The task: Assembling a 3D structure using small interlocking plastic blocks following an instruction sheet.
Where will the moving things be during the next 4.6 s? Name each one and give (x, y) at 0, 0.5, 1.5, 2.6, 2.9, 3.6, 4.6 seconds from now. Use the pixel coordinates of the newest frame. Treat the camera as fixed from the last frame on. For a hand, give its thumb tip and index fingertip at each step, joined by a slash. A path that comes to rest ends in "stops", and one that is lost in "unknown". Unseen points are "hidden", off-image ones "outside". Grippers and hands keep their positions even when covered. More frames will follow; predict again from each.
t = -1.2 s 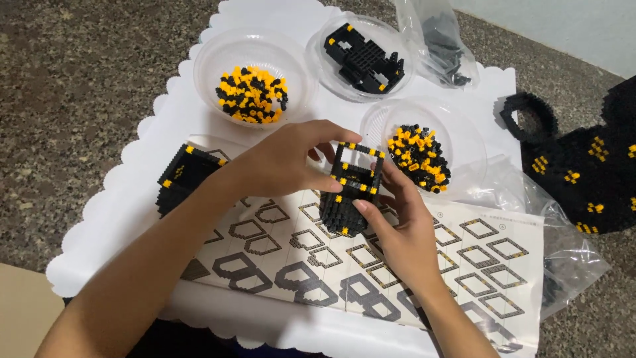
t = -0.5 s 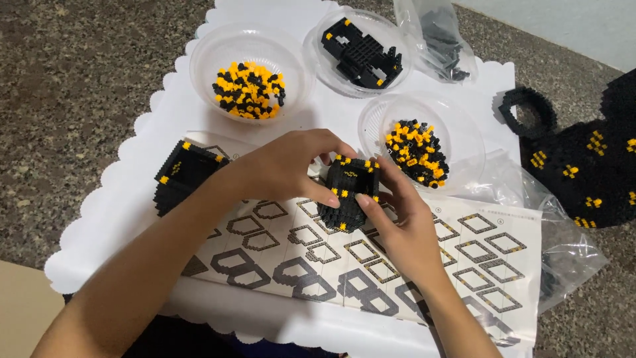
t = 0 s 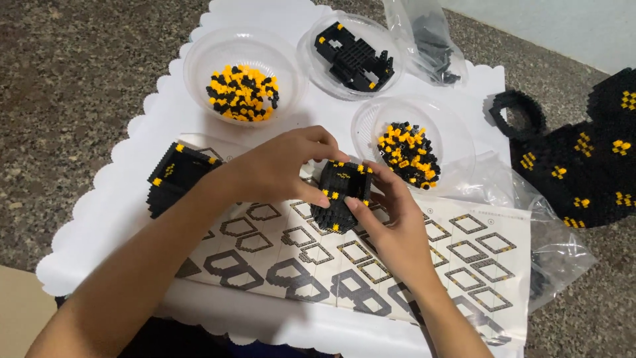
small white mallet: hidden hidden (308, 172) (331, 205) (331, 203) (309, 196) (304, 153)
left hand: (327, 206)/(343, 167) (305, 189)/(309, 150) (248, 221)/(277, 199) (290, 232)/(307, 205) (290, 231)/(306, 200) (265, 232)/(282, 198) (281, 183)/(303, 176)
right hand: (343, 201)/(367, 164) (348, 200)/(354, 163) (346, 205)/(357, 161) (346, 221)/(350, 165) (343, 224)/(348, 167) (344, 223)/(345, 170) (335, 218)/(347, 160)

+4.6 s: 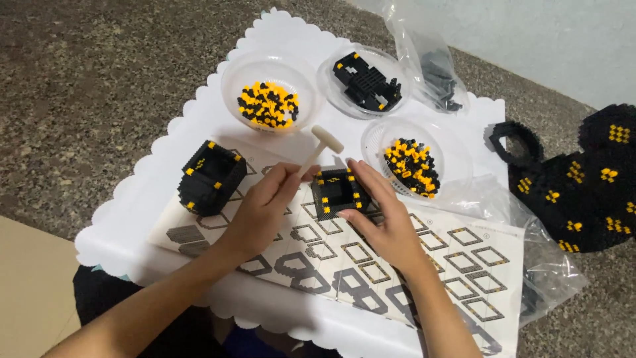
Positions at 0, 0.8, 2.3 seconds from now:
black and yellow block structure: (340, 194) (324, 188) (335, 189)
small white mallet: (318, 151) (331, 190) (324, 196)
left hand: (296, 174)/(315, 172) (286, 216)/(301, 190) (279, 224)/(298, 195)
right hand: (340, 212)/(354, 162) (328, 217)/(341, 177) (333, 220)/(340, 185)

